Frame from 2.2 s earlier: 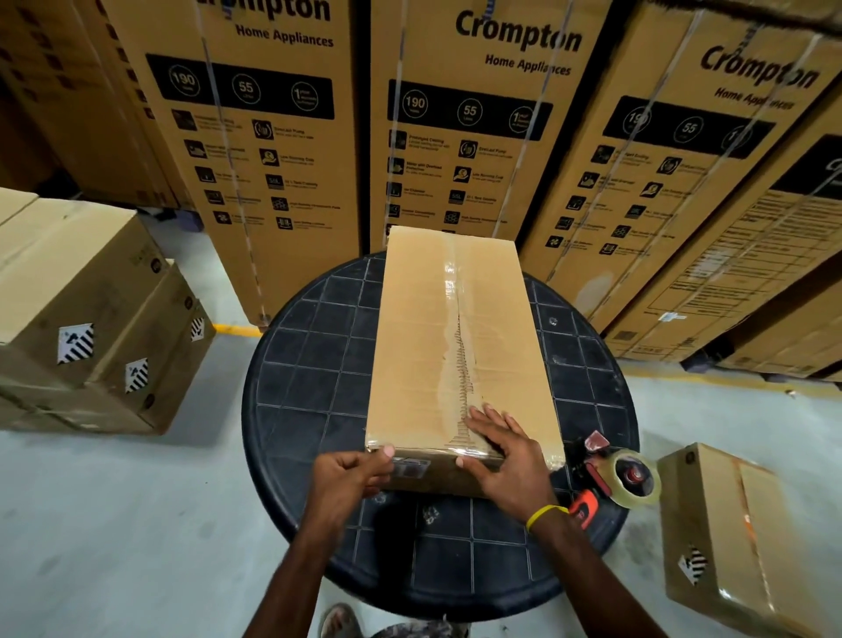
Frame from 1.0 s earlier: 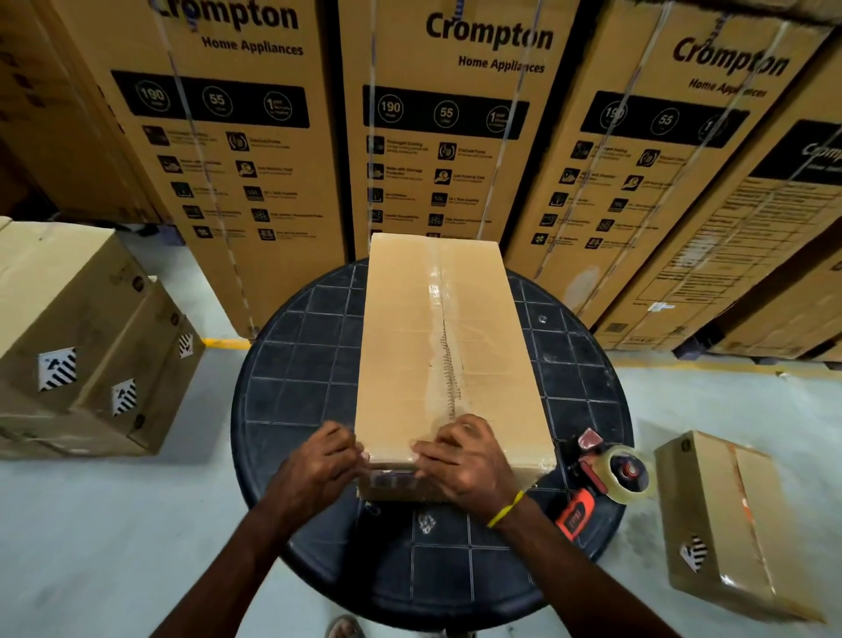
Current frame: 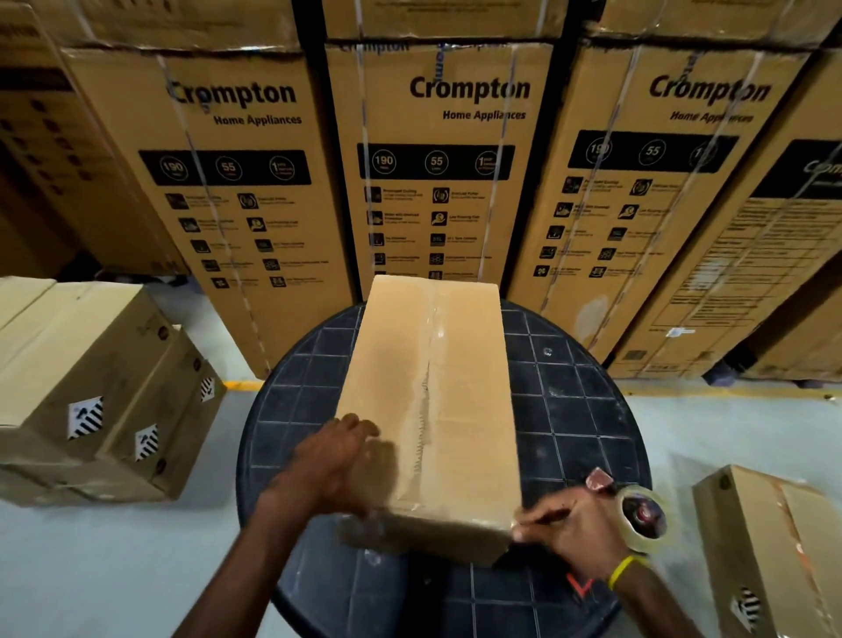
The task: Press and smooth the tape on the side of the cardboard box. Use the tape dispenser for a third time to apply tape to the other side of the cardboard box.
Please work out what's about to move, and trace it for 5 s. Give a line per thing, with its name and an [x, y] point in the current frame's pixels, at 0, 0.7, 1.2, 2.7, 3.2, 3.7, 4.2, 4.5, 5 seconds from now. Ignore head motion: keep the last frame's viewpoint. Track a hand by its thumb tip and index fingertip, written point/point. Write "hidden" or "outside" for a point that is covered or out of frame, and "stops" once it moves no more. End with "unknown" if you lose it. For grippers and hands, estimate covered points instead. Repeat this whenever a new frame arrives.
plain brown taped cardboard box: [430, 408] [369, 451] [371, 461] [417, 409] stops
red and black tape dispenser: [624, 521] [624, 521] [624, 521] [624, 521] [621, 519] [623, 515] [590, 446] [545, 466] [524, 458]
left hand: [382, 502]/[379, 432] [370, 494]/[352, 446] [387, 577]/[350, 488] [411, 538]/[416, 472] [458, 533]/[434, 467] [448, 524]/[449, 487] [491, 468]/[484, 461] [457, 420]/[488, 438] [391, 453]/[432, 445]
right hand: [516, 543]/[521, 529] [348, 499]/[338, 465] [486, 417]/[485, 383] [503, 494]/[508, 492] [569, 539]/[579, 553] [578, 511]/[592, 529] [556, 489]/[568, 497] [510, 522]/[513, 510] [462, 518]/[481, 514]

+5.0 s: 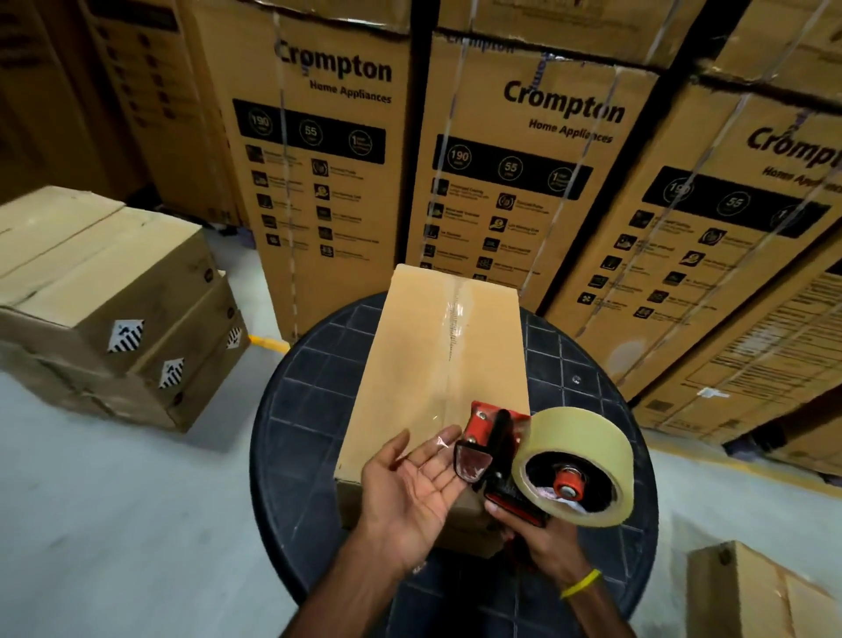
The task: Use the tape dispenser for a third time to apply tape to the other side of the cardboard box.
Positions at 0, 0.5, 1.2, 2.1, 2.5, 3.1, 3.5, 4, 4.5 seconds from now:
red and black tape dispenser: [546, 474] [466, 459] [501, 489] [497, 490] [496, 497] [622, 521] [658, 526] [632, 534] [596, 520]
left hand: [424, 433]/[463, 436] [383, 431]/[395, 447] [314, 453]/[317, 461] [346, 462]/[332, 440] [380, 551]/[422, 492] [391, 521]/[424, 491] [396, 540]/[421, 499] [566, 507]/[573, 514] [558, 506]/[556, 516]
right hand: [480, 513]/[497, 515] [465, 512]/[461, 462] [511, 514]/[507, 488] [499, 516]/[489, 474] [516, 517]/[508, 496] [640, 557]/[625, 519] [672, 560]/[662, 532] [685, 551]/[694, 546] [647, 563]/[653, 548]

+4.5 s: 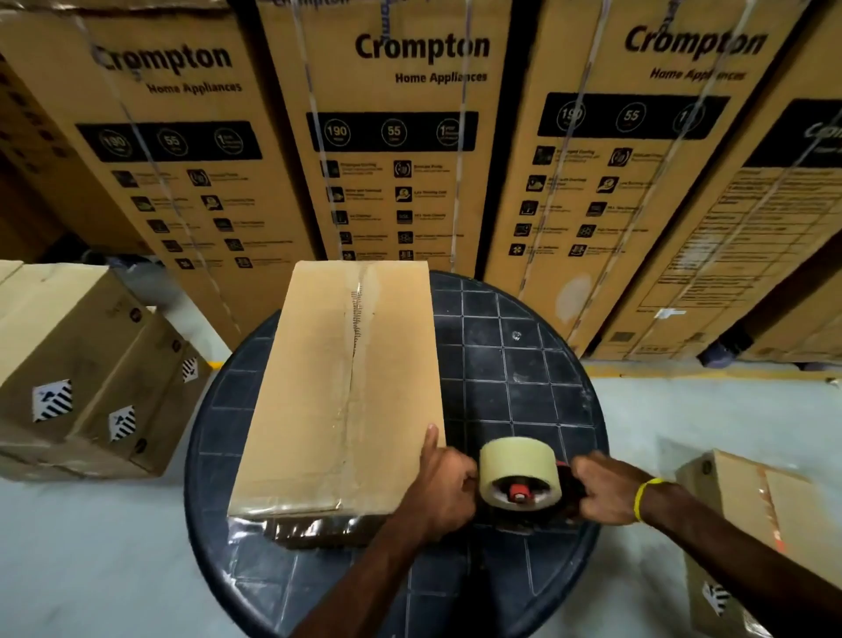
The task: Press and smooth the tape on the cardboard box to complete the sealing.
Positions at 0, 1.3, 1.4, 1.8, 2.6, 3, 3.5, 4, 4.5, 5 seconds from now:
red and black tape dispenser: [524, 484] [545, 514] stops
left hand: [471, 484]/[470, 495] [480, 493]/[484, 499] [479, 489]/[491, 462] [414, 565]/[431, 489] [391, 535]/[404, 509] [387, 547]/[400, 516] [402, 511]/[412, 476] [384, 556]/[403, 512] [394, 544]/[406, 501] [403, 517]/[413, 508]
right hand: [571, 518]/[582, 499] [482, 515]/[482, 523] [478, 513]/[478, 521] [463, 516]/[462, 525] [466, 548]/[461, 534] [432, 566]/[453, 488] [453, 546]/[433, 536] [443, 560]/[416, 544] [431, 514]/[458, 501] [435, 512]/[435, 494]

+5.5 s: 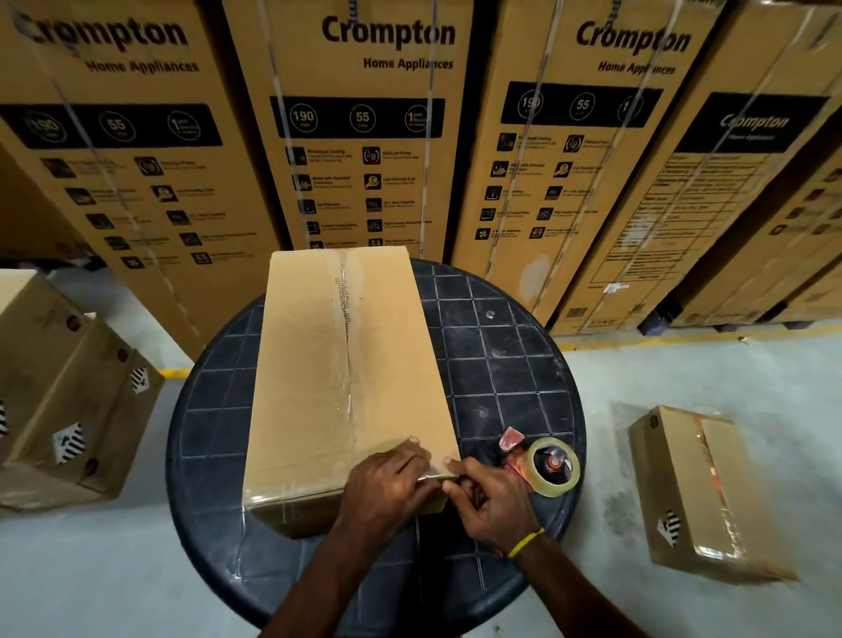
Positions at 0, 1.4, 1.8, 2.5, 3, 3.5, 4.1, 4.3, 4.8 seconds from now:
left hand: [437, 478]/[423, 464] [212, 508]/[234, 526] [270, 499]/[276, 517] [272, 505]/[257, 494] [265, 504]/[252, 501] [272, 511]/[249, 512] [246, 527]/[246, 488] [343, 510]/[303, 428] [389, 508]/[326, 427]
right hand: [446, 482]/[446, 463] [395, 493]/[409, 470] [395, 495]/[411, 469] [298, 528]/[294, 484] [325, 494]/[322, 493] [455, 470]/[460, 457] [479, 486]/[461, 483] [409, 463]/[398, 443] [300, 415]/[334, 370]

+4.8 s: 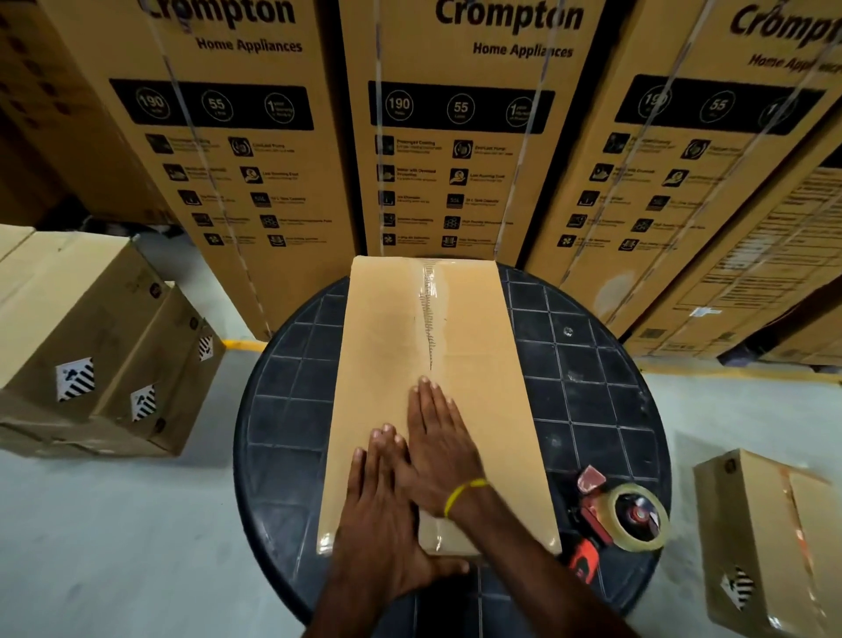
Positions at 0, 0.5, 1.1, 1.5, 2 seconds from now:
left hand: [474, 554]/[406, 447] [475, 556]/[399, 451] [442, 540]/[384, 457] [343, 563]/[333, 556] [330, 556]/[307, 540]
right hand: [384, 434]/[417, 386] [386, 323]/[415, 299] [417, 601]/[431, 540] [547, 556]/[555, 548] [558, 566]/[565, 548]

